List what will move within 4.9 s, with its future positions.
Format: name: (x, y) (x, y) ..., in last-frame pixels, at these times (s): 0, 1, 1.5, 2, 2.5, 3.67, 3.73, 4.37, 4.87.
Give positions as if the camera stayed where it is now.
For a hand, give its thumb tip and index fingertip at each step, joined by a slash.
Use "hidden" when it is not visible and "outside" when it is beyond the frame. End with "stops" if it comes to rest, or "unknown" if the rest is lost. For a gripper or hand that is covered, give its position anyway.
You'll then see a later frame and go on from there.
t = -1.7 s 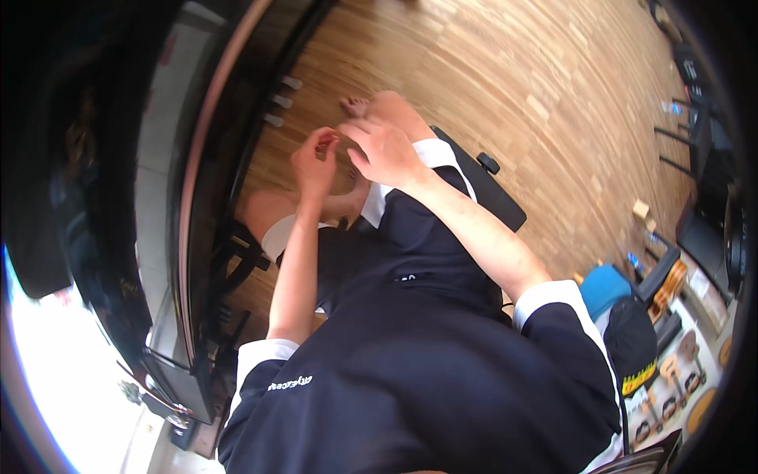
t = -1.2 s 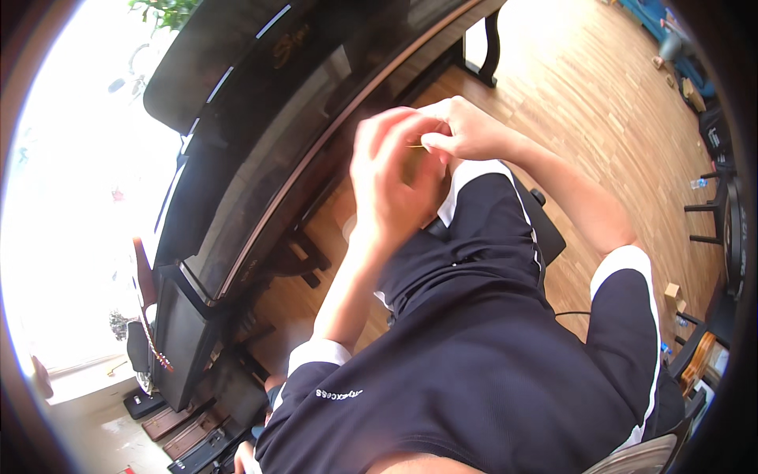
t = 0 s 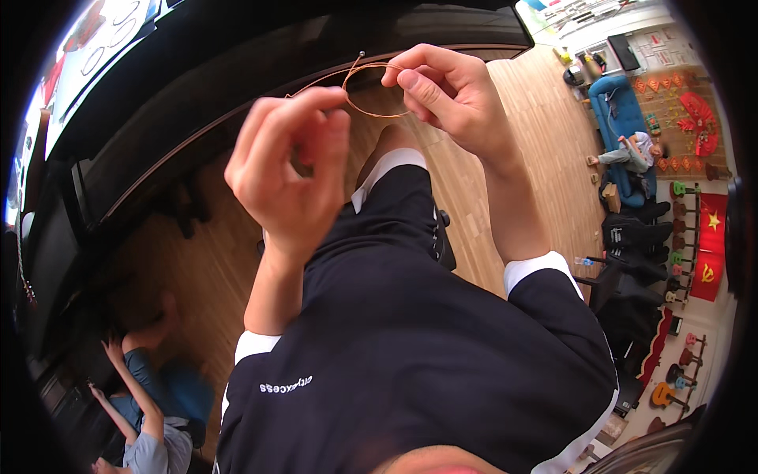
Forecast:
bronze guitar string: (373, 90) (334, 123) (299, 132) (309, 127) (294, 119) (152, 89) (127, 86) (125, 58) (125, 28)
left hand: (338, 108)/(336, 92) (312, 109)/(311, 92) (272, 125)/(270, 96) (280, 110)/(272, 97) (252, 117)/(261, 110) (119, 93)/(121, 90) (98, 92)/(100, 90) unknown
right hand: (400, 76)/(389, 85) (338, 92)/(331, 94) (298, 98)/(283, 101) (332, 94)/(320, 94) (297, 81)/(289, 86) (208, 52)/(202, 41) (223, 58)/(217, 44) (233, 74)/(225, 65) (251, 63)/(243, 57)

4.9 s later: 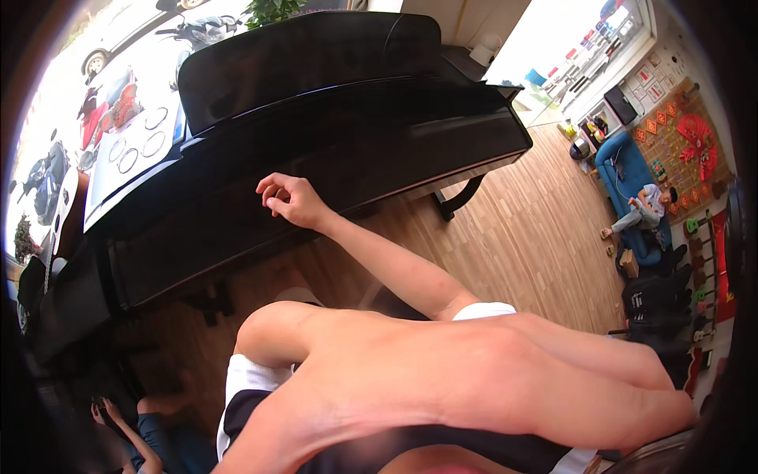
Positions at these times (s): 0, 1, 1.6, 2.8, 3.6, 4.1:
thin silver guitar string: hidden hidden hidden (309, 195) (357, 264) (384, 229)

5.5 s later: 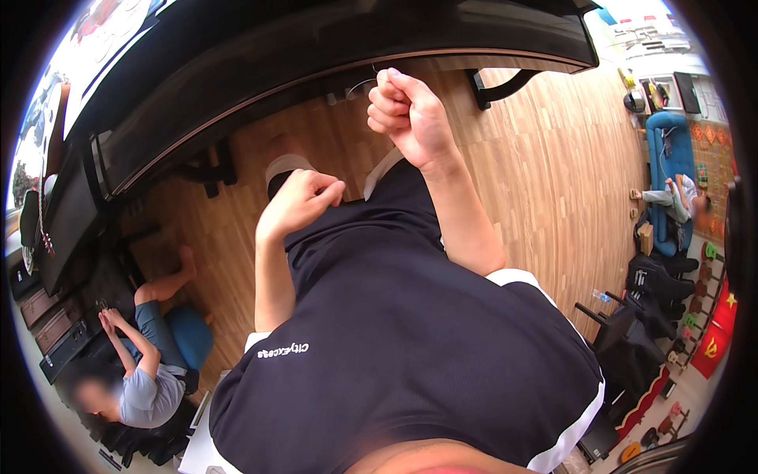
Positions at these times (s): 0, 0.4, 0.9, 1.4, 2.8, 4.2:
thin silver guitar string: (355, 88) (337, 191) (368, 145) (333, 92) (321, 131) (372, 142)
left hand: (339, 186)/(330, 200) (269, 354)/(317, 281) (450, 425)/(490, 386) (338, 139)/(365, 140) (323, 157)/(331, 172) (362, 151)/(372, 157)
right hand: (392, 71)/(406, 101) (401, 74)/(418, 103) (402, 74)/(418, 105) (432, 79)/(434, 113) (351, 129)/(343, 143) (373, 128)/(346, 139)

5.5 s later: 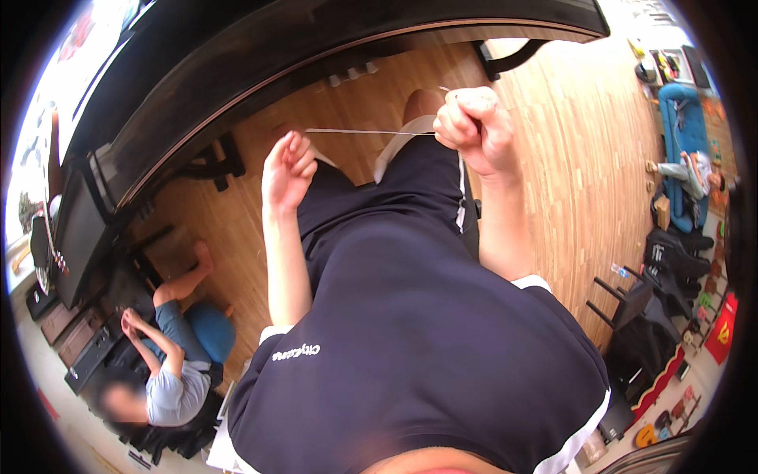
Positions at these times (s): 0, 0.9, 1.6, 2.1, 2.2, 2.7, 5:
thin silver guitar string: (373, 132) (379, 139) (392, 142) (373, 114) (371, 167) (388, 155) (359, 149)
left hand: (289, 133)/(288, 153) (393, 164)/(398, 146) (422, 155)/(427, 156) (330, 121)/(342, 138) (339, 125)/(356, 134) (372, 147)/(383, 140) (290, 134)/(313, 120)
right hand: (462, 98)/(475, 135) (398, 130)/(432, 152) (439, 183)/(457, 186) (406, 146)/(428, 157) (384, 132)/(399, 141) (374, 112)/(359, 112) (380, 114)/(404, 143)

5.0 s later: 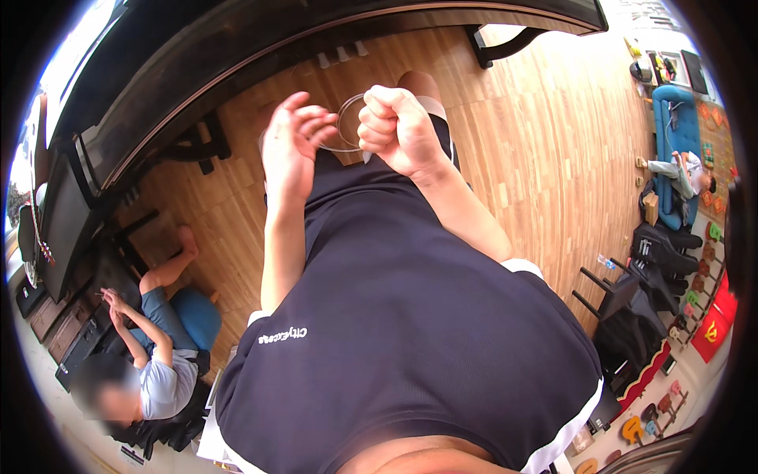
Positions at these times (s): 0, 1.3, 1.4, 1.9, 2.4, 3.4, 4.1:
thin silver guitar string: (353, 122) (342, 132) (342, 127) (346, 128) (346, 141) (341, 120) (332, 102)
left hand: (281, 108)/(305, 95) (321, 96)/(335, 116) (316, 103)/(334, 109) (342, 125)/(346, 109) (342, 123)/(341, 111) (220, 114)/(216, 110) (277, 105)/(279, 100)
right hand: (377, 88)/(400, 118) (357, 95)/(385, 124) (358, 93)/(385, 123) (364, 93)/(389, 122) (349, 108)/(380, 131) (358, 106)/(389, 127) (349, 105)/(349, 133)

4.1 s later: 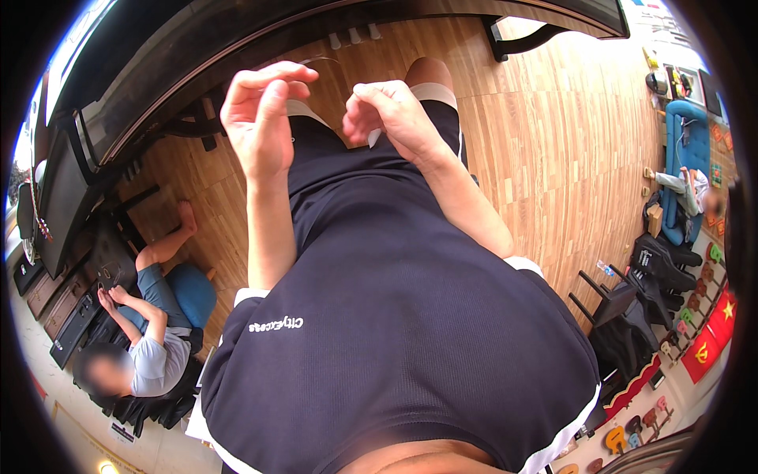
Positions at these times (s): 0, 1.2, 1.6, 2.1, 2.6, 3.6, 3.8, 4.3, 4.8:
thin silver guitar string: (338, 83) (371, 93) (360, 108) (357, 109) (361, 104) (353, 109) (353, 112) (351, 111) (358, 108)
left hand: (278, 84)/(280, 79) (329, 121)/(331, 111) (342, 112)/(339, 105) (351, 112)/(350, 104) (345, 110)/(341, 90) (323, 98)/(324, 91) (331, 101)/(335, 95) (334, 100)/(343, 90) (347, 118)/(356, 103)
right hand: (356, 87)/(354, 116) (396, 62)/(414, 90) (378, 73)/(402, 100) (372, 77)/(395, 104) unknown

